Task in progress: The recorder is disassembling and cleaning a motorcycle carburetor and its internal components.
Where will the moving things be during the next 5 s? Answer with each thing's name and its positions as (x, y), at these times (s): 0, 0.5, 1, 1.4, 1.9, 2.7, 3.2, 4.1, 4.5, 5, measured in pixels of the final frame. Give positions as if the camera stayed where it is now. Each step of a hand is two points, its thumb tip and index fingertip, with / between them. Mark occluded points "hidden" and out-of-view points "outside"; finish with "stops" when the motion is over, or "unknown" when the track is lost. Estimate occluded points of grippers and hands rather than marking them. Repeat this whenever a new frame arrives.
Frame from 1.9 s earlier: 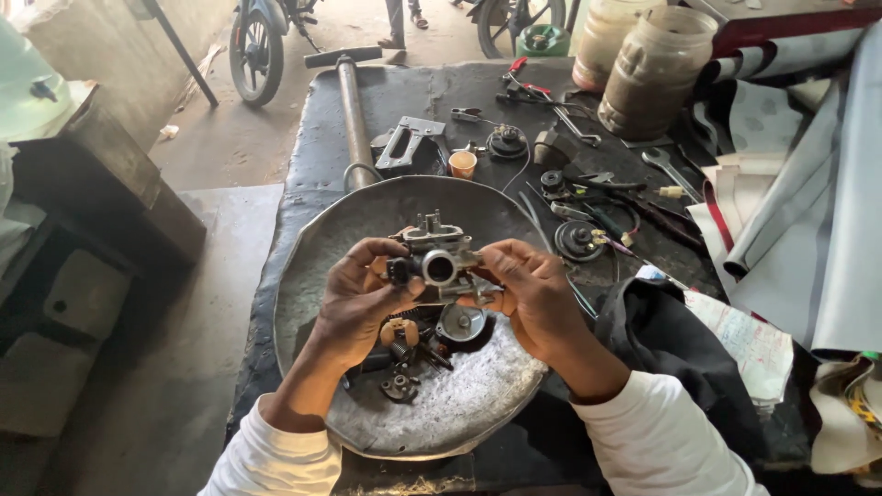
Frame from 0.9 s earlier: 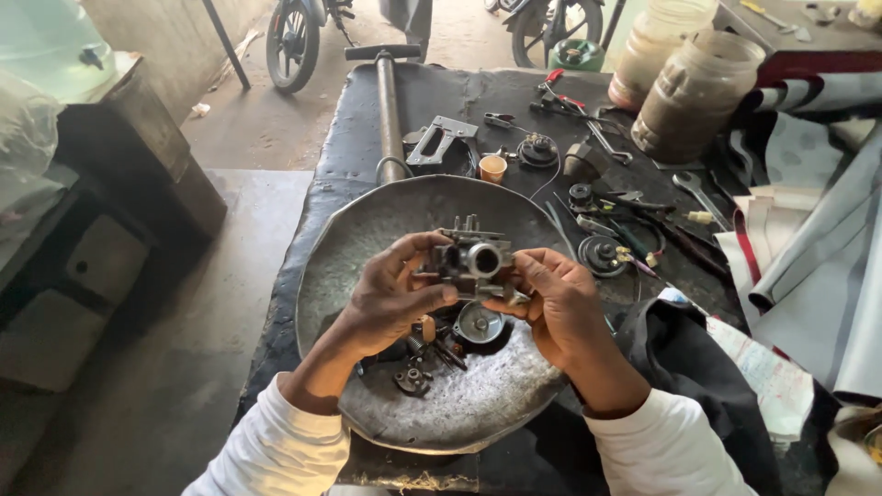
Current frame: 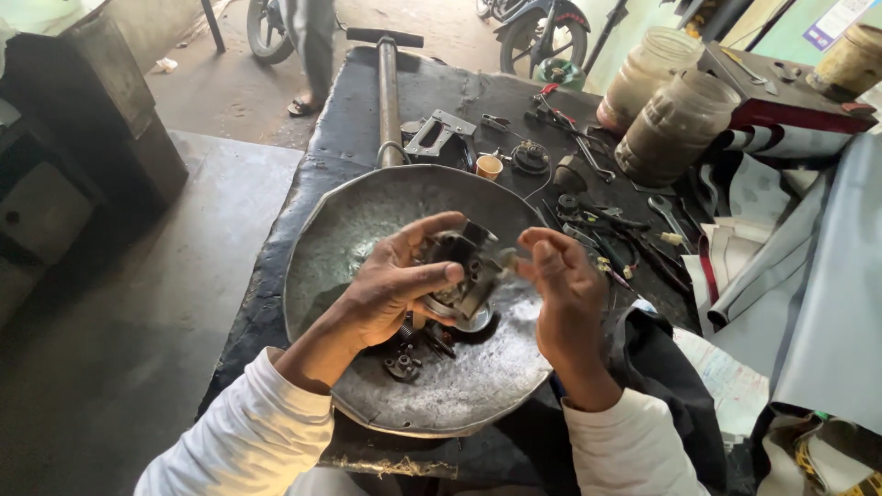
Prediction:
metal carburetor body: (462, 276) (469, 280) (469, 275) (470, 280) (466, 283) (458, 283) (404, 238) (392, 231) (395, 232) (404, 243)
small metal screw: hidden hidden hidden hidden hidden hidden hidden hidden (456, 305) (487, 296)
left hand: (459, 272)/(464, 224) (477, 275)/(472, 240) (472, 268)/(467, 235) (477, 277)/(470, 238) (474, 275)/(469, 242) (474, 273)/(466, 244) (404, 235)/(399, 200) (400, 220)/(385, 190) (405, 224)/(390, 193) (417, 240)/(405, 208)
right hand: (546, 247)/(525, 240) (490, 284)/(502, 259) (489, 282)/(504, 255) (494, 290)/(501, 263) (487, 292)/(496, 266) (481, 291)/(489, 267) (500, 290)/(503, 272) (445, 335)/(442, 327) (467, 315)/(465, 308) (500, 286)/(486, 281)

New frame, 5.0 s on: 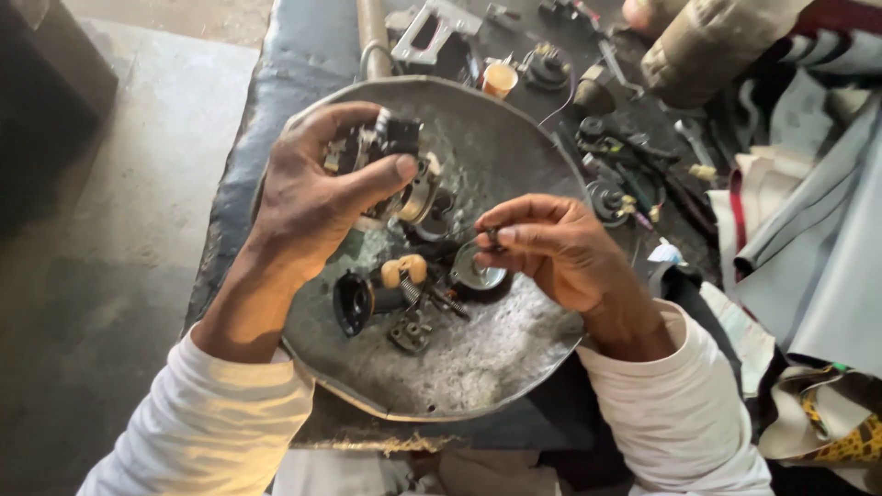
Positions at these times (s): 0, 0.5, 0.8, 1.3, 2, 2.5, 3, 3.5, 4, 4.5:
metal carburetor body: (391, 172) (409, 190) (411, 193) (420, 201) (438, 215) stops
small metal screw: (493, 237) (496, 218) (498, 222) (496, 207) (482, 194) (477, 196) (478, 199) (480, 200) (482, 201) (483, 206)
left hand: (411, 168)/(392, 122) (429, 183)/(415, 136) (432, 189)/(416, 138) (440, 186)/(425, 148) (465, 192)/(441, 165) (455, 175)/(439, 166) (457, 178)/(441, 171) stops
right hand: (511, 226)/(493, 219) (522, 210)/(503, 208) (523, 214)/(507, 212) (521, 211)/(503, 196) (485, 210)/(490, 193) (476, 210)/(485, 183) (474, 211)/(488, 193) (479, 213)/(490, 195) stops

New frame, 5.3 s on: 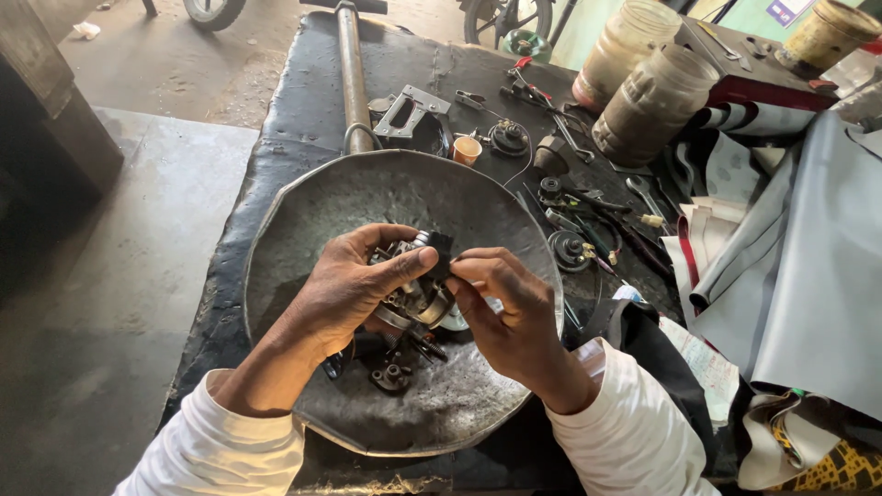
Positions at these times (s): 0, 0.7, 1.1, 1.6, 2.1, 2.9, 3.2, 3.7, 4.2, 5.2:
metal carburetor body: (413, 284) (415, 286) (414, 286) (415, 288) (415, 287) (414, 288) (415, 286) (416, 274) (391, 296) (383, 289)
left hand: (429, 253)/(420, 242) (430, 255)/(421, 243) (429, 254)/(422, 243) (424, 249)/(420, 245) (427, 255)/(422, 245) (413, 239)/(423, 251) (414, 246)/(427, 245) (390, 313)/(410, 217) (361, 258)/(381, 249) (359, 268)/(359, 238)
right hand: (451, 283)/(458, 270) (452, 289)/(459, 275) (454, 289)/(461, 280) (449, 292)/(458, 273) (464, 276)/(466, 266) (445, 290)/(447, 267) (451, 286)/(458, 264) (417, 329)/(434, 310) (394, 363)/(389, 349) (385, 366)/(384, 332)

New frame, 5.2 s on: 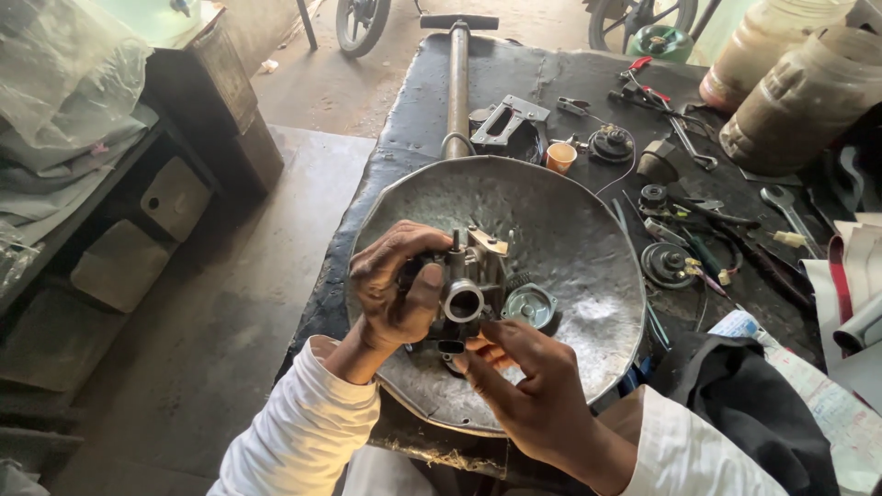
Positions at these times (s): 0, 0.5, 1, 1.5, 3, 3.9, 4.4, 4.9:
metal carburetor body: (462, 289) (463, 291) (481, 329) (489, 345) (475, 286) (470, 274) stops
small metal screw: hidden hidden (527, 272) (508, 305) (476, 254) (456, 239) stops
left hand: (437, 267)/(442, 240) (434, 269)/(440, 242) (471, 275)/(485, 269) (496, 305)/(497, 295) (457, 242)/(463, 244) (434, 231)/(442, 232) stops
right hand: (459, 362)/(462, 331) (467, 350)/(454, 335) (552, 266)/(536, 256) (523, 303)/(523, 309) (508, 296)/(495, 267) (470, 336)/(495, 283) (465, 340)/(478, 308) (482, 335)/(470, 313)

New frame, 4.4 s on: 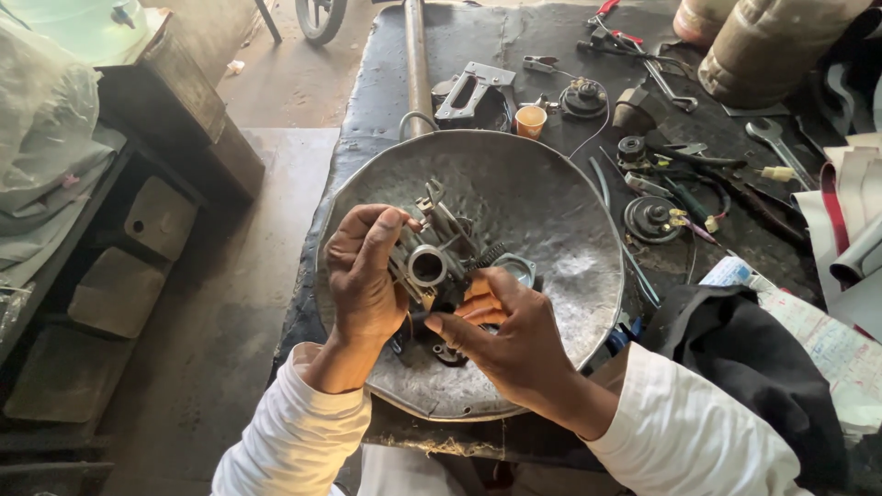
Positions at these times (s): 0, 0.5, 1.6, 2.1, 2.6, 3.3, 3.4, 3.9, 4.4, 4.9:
left hand: (385, 218)/(396, 219) (385, 216)/(398, 218) (369, 205)/(379, 211) (382, 216)/(398, 225) (373, 222)/(387, 226) (371, 229)/(383, 230) (372, 232)/(385, 233) (379, 228)/(391, 230) (374, 228)/(389, 231) (371, 230)/(385, 233)
right hand: (435, 324)/(450, 289) (451, 316)/(443, 295) (439, 322)/(474, 266) (433, 315)/(476, 270) (444, 320)/(476, 278) (453, 323)/(471, 273) (460, 318)/(470, 270) (463, 319)/(471, 269) (460, 313)/(470, 267) (454, 320)/(467, 272)

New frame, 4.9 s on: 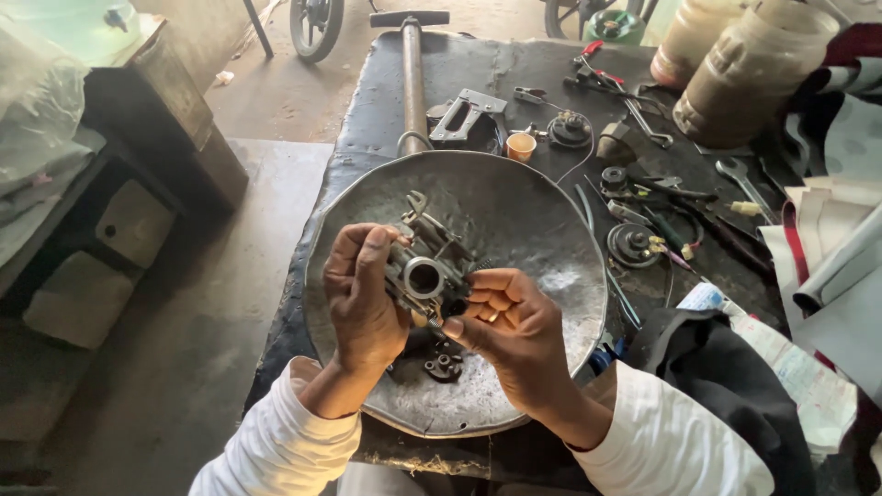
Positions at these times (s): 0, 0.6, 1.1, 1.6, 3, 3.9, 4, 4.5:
metal carburetor body: (429, 270) (418, 270) (448, 274) (457, 294) (445, 268) (433, 274) (436, 276) (398, 252)
left hand: (375, 236)/(387, 240) (375, 226)/(394, 234) (408, 224)/(446, 231) (450, 250)/(467, 253) (431, 245)/(435, 222) (411, 233)/(438, 241) (414, 232)/(433, 239) (382, 226)/(386, 213)
right hand: (453, 326)/(466, 281) (448, 320)/(454, 291) (476, 285)/(496, 240) (483, 280)/(481, 264) (508, 260)/(508, 241) (454, 305)/(469, 238) (469, 291)/(484, 229) (684, 300)/(688, 286)

